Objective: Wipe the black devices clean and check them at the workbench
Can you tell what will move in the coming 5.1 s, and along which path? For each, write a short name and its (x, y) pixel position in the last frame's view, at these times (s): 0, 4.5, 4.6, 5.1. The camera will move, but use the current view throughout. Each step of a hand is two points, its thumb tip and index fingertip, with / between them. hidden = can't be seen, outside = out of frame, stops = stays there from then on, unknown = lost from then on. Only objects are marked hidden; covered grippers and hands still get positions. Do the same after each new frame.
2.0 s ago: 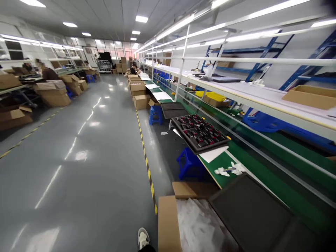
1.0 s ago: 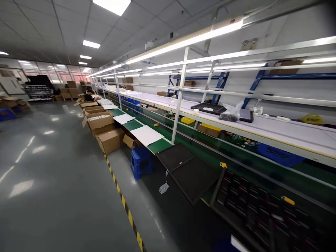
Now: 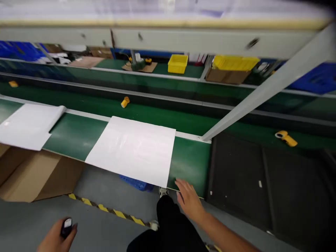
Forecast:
small black device with white label: hidden hidden (167, 159) (184, 163)
right hand: (180, 191)/(174, 183) (228, 197)/(224, 191) (224, 194)/(224, 188) (224, 189)/(225, 187)

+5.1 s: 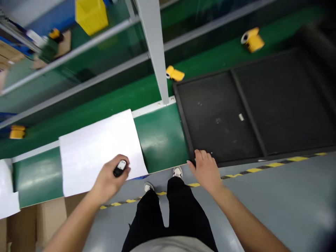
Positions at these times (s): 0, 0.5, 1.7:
small black device with white label: (120, 168) hidden (193, 202)

